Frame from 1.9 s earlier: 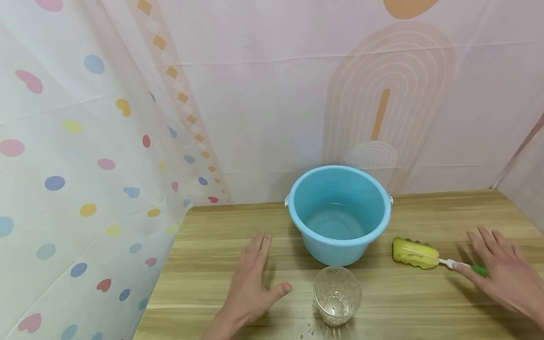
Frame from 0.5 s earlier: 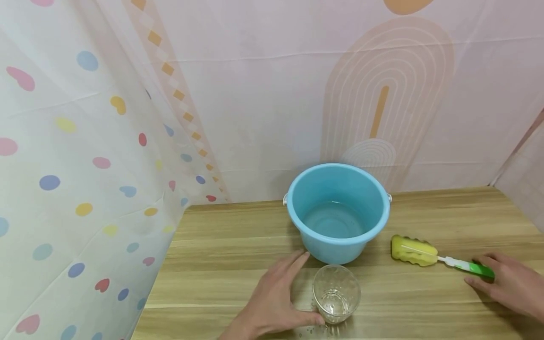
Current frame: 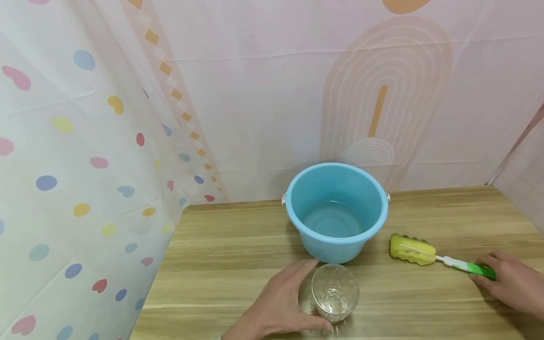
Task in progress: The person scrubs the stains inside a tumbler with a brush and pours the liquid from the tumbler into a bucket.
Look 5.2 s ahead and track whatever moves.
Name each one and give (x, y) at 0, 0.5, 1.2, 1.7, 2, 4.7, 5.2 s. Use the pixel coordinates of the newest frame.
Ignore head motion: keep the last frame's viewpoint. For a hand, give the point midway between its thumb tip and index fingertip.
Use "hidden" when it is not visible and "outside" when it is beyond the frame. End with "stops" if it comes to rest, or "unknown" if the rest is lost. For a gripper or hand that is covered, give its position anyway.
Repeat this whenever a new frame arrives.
left hand: (313, 287) (323, 297) stops

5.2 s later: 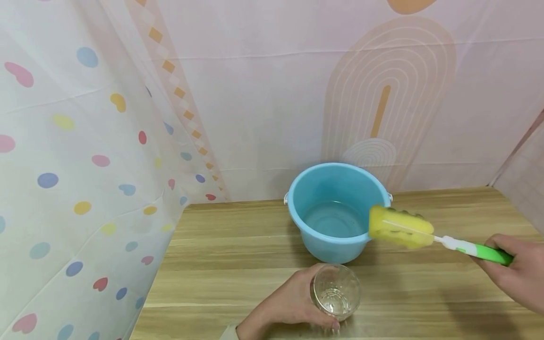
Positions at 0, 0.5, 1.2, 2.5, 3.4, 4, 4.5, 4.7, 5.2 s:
yellow sponge brush with green and white handle: hidden (430, 253) (408, 272) (380, 266) (356, 272) (344, 284) (338, 284) (340, 281) (347, 281)

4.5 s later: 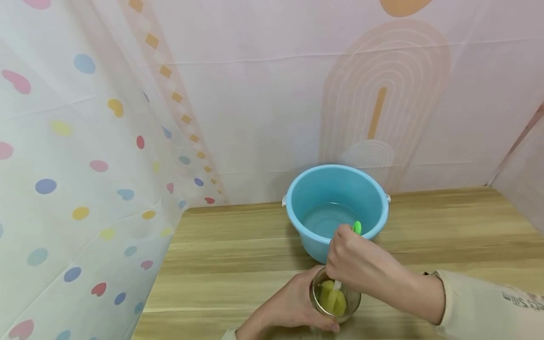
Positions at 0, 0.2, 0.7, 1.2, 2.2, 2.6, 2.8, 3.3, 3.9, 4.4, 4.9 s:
yellow sponge brush with green and white handle: (337, 285) (339, 282) (346, 282) (345, 287) (342, 276) (348, 276) (351, 276) (347, 284) (337, 282) (343, 267) (352, 269)
right hand: (337, 254) (340, 256) (351, 257) (354, 261) (348, 248) (357, 247) (364, 244) (367, 252) (348, 249) (346, 235) (357, 238)

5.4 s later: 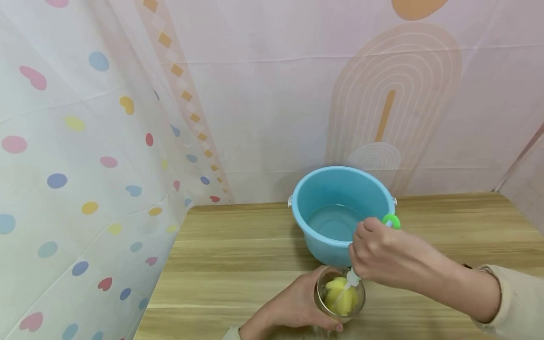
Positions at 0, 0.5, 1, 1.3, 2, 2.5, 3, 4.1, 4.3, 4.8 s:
yellow sponge brush with green and white handle: (353, 278) (351, 270) (357, 265) (363, 266) (354, 276) (352, 269) (357, 260) (364, 271) (359, 268) (359, 256)
right hand: (366, 243) (357, 237) (365, 231) (373, 234) (371, 239) (362, 233) (373, 227) (384, 234) (380, 233) (380, 219)

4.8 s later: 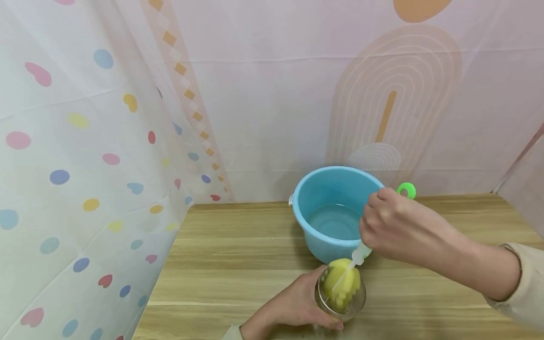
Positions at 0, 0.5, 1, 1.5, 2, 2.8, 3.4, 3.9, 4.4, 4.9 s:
yellow sponge brush with green and white handle: (360, 254) (372, 254) (374, 264) (365, 265) (361, 254) (378, 251) (366, 260) (368, 244) (380, 242) (386, 250)
right hand: (381, 218) (397, 216) (401, 227) (391, 229) (386, 214) (411, 211) (399, 220) (398, 207) (411, 205) (418, 212)

